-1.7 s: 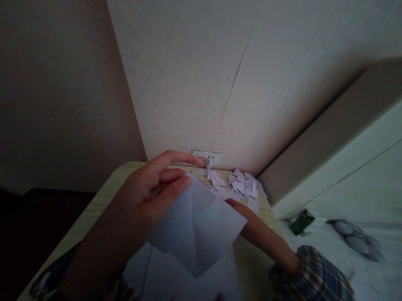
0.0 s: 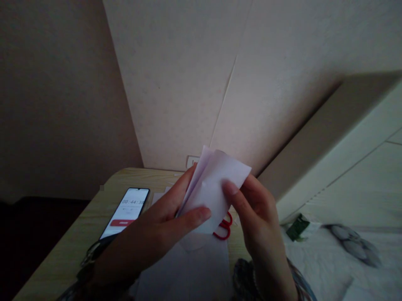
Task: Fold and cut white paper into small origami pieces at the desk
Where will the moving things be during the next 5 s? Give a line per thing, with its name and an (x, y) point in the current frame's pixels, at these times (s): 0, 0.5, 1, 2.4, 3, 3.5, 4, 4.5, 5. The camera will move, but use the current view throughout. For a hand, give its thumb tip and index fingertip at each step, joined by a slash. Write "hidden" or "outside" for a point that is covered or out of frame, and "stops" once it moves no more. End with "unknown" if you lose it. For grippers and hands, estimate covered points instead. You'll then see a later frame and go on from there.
folded white paper: (212, 189) (209, 196) (211, 206) (215, 206) (215, 220) (220, 222) (217, 223) (214, 220) (217, 219)
left hand: (208, 203)/(202, 165) (211, 188)/(216, 173) (219, 198)/(214, 181) (226, 210)/(225, 236) (224, 219)/(216, 249) (212, 225)/(217, 227) (211, 220)/(211, 242) (223, 215)/(224, 217) (216, 210)/(228, 222)
right hand: (219, 181)/(212, 173) (214, 186)/(214, 197) (230, 181)/(232, 189) (224, 198)/(227, 197) (217, 210)/(216, 212) (235, 202)/(237, 211) (227, 208)/(227, 214) (227, 212)/(230, 222) (230, 206)/(230, 219)

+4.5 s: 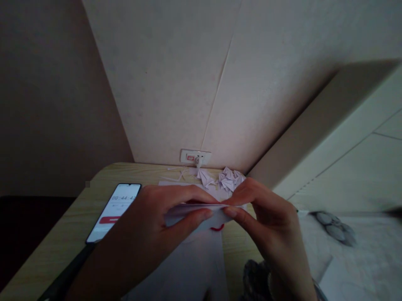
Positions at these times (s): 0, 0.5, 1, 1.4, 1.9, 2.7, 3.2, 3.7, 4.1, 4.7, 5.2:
folded white paper: (207, 214) (211, 213) (212, 212) (213, 209) (213, 208) (219, 208) (219, 208) (218, 210) (216, 214) (212, 210) (213, 210)
left hand: (217, 209)/(218, 210) (210, 204)/(222, 215) (206, 204)/(218, 208) (206, 201)/(217, 210) (208, 200)/(215, 207) (206, 199)/(219, 209) (203, 200)/(213, 208) (204, 202)/(216, 207) (199, 201)/(213, 210) (196, 196)/(199, 201) (203, 197)/(212, 209)
right hand: (221, 205)/(224, 215) (224, 199)/(225, 212) (230, 197)/(232, 208) (231, 198)/(232, 208) (232, 197)/(235, 208) (246, 198)/(248, 210) (246, 194)/(248, 206) (245, 195)/(247, 208) (244, 195)/(245, 209) (237, 192)/(237, 204) (226, 199)/(228, 210)

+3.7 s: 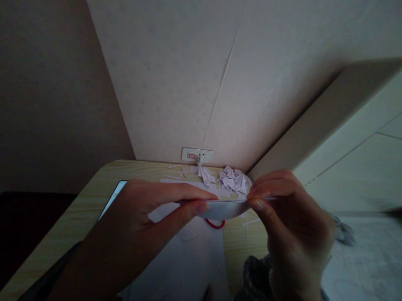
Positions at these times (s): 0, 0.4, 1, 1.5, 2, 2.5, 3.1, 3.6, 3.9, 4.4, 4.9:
folded white paper: (222, 207) (219, 211) (216, 207) (217, 207) (213, 202) (202, 197) (191, 200) (194, 185) (192, 172) (199, 184) (186, 181)
left hand: (208, 200)/(220, 204) (203, 199)/(216, 208) (200, 193)/(202, 198) (206, 194)/(215, 206) (204, 193)/(208, 206) (192, 188)/(200, 197) (183, 175)/(189, 183) (184, 173)/(187, 165) (162, 154)/(168, 157) (210, 192)/(209, 171) (195, 176)/(193, 178)
right hand: (248, 193)/(251, 205) (248, 193)/(250, 206) (240, 190)/(241, 202) (230, 197)/(232, 207) (218, 201)/(221, 202) (247, 184)/(249, 194) (223, 197)/(214, 189) (226, 178)/(219, 177) (221, 168)/(214, 160) (212, 173)/(207, 175) (200, 172)/(197, 172)

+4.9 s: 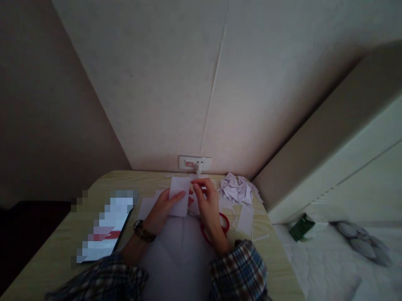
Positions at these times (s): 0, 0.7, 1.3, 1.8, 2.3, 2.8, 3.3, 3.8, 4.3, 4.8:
folded white paper: (180, 196) (183, 193) (184, 195) (179, 194) (177, 192) (181, 189) (182, 183) (182, 183) (184, 187) (178, 196)
left hand: (189, 190)/(189, 190) (185, 189)/(187, 188) (178, 189)/(181, 196) (174, 187)/(174, 196) (171, 186)/(171, 196) (175, 187)/(173, 198) (172, 184)/(174, 197) (181, 187)/(179, 188) (167, 180)/(174, 186) (173, 185)/(174, 191)
right hand: (195, 185)/(193, 184) (194, 185)/(194, 190) (194, 185)/(194, 193) (186, 189)/(188, 199) (181, 192)/(186, 203) (188, 188)/(190, 200) (188, 188)/(191, 201) (193, 187)/(190, 199) (191, 188)/(190, 192) (186, 191)/(191, 198)

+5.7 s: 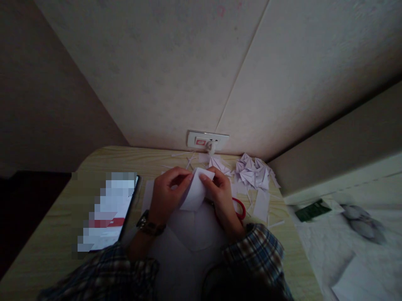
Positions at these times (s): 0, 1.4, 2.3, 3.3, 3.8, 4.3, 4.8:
left hand: (191, 175)/(193, 180) (193, 177)/(194, 183) (192, 178)/(192, 186) (181, 173)/(184, 181) (185, 176)/(188, 183) stops
right hand: (200, 174)/(205, 181) (199, 175)/(207, 184) (199, 175)/(207, 184) (198, 177)/(194, 188) (203, 174)/(205, 187) stops

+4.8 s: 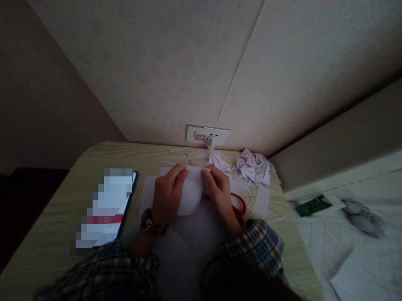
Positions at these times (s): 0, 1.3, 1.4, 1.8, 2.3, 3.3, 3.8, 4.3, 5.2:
folded white paper: (192, 189) outside hidden hidden hidden hidden hidden hidden hidden
right hand: (203, 170)/(205, 184) outside unknown

